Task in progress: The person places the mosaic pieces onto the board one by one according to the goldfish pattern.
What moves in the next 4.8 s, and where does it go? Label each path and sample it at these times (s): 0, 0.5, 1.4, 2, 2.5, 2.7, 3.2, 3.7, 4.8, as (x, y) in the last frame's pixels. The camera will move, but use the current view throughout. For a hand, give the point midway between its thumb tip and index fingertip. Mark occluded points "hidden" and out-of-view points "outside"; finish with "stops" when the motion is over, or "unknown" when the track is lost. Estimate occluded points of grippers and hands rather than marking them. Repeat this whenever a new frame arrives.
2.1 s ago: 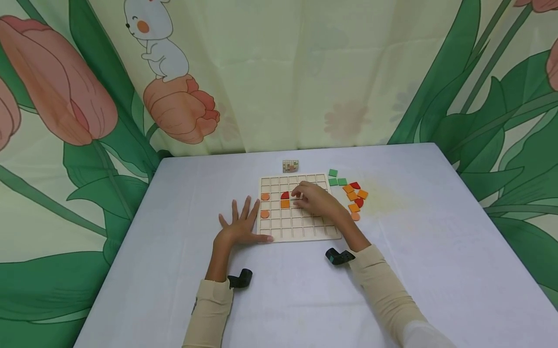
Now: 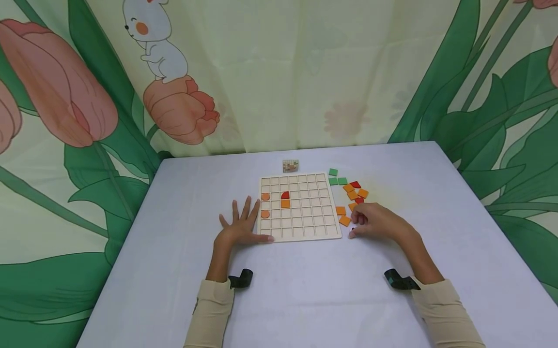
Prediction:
white eye tile with black dot: (354, 229) (356, 226) (347, 220) (338, 216) (337, 216) (336, 216) (328, 213) (315, 210) (288, 212)
right hand: (356, 232) (356, 231) (349, 224) (339, 220) (339, 218) (338, 219) (330, 216) (318, 212) (290, 213)

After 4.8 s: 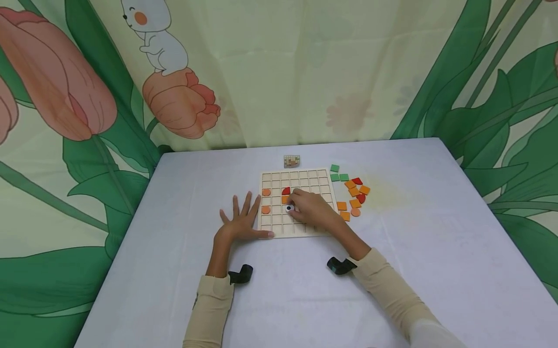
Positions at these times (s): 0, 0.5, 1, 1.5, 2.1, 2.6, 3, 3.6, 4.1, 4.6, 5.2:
right hand: (291, 210) (288, 209) (288, 210) (288, 210) (290, 208) (307, 200) (337, 189) (361, 180) stops

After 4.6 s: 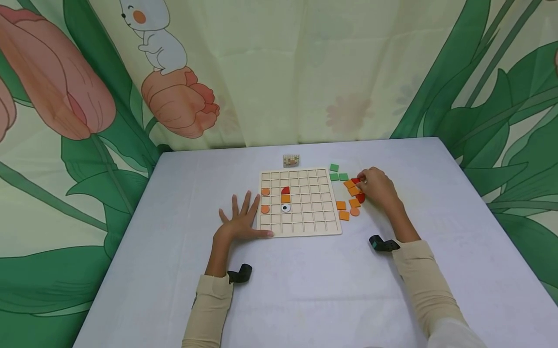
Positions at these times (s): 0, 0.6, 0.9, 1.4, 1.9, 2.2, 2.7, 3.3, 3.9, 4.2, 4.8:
red quarter-circle tile: (356, 181) (357, 177) (353, 177) (342, 182) (324, 190) (308, 199) (291, 213) (287, 216) stops
right hand: (362, 184) (363, 182) (359, 181) (348, 184) (329, 193) (314, 202) (296, 216) (291, 218) (292, 219) (296, 217) (331, 208)

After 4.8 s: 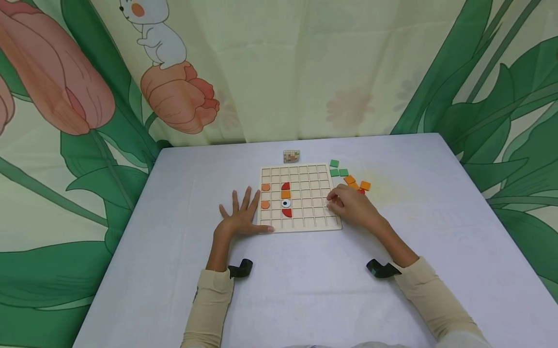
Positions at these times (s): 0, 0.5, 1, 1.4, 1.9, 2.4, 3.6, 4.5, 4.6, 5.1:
round orange tile: (354, 207) (354, 207) (354, 208) (353, 207) (337, 202) (299, 208) (276, 213) stops
right hand: (331, 205) (357, 205) (356, 209) (356, 208) (340, 203) (302, 209) (276, 214) (292, 203) (301, 200) (336, 199)

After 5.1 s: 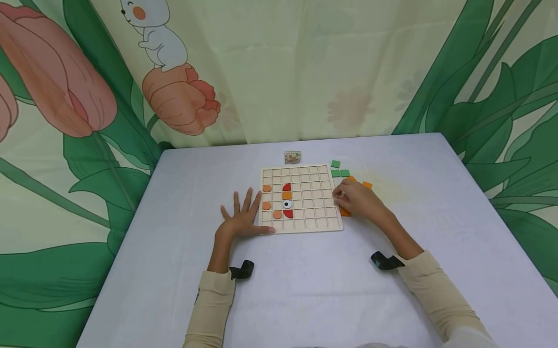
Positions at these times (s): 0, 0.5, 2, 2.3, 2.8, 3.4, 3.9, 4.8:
orange square tile: (342, 201) (343, 201) (322, 195) (310, 196) (298, 195) stops
right hand: (338, 200) (346, 203) (324, 197) (312, 198) (300, 197) (298, 197) (298, 196) (319, 197)

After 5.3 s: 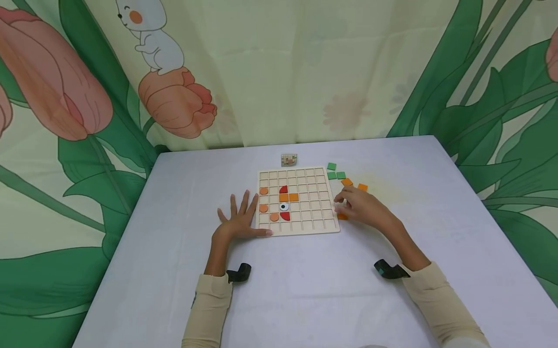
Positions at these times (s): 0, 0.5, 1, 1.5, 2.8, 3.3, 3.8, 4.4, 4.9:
orange square tile: (343, 216) (342, 215) (341, 213) (340, 207) (295, 206) stops
right hand: (340, 207) (346, 217) (346, 215) (344, 209) (297, 208) (296, 208) (296, 208) (318, 204) (346, 204)

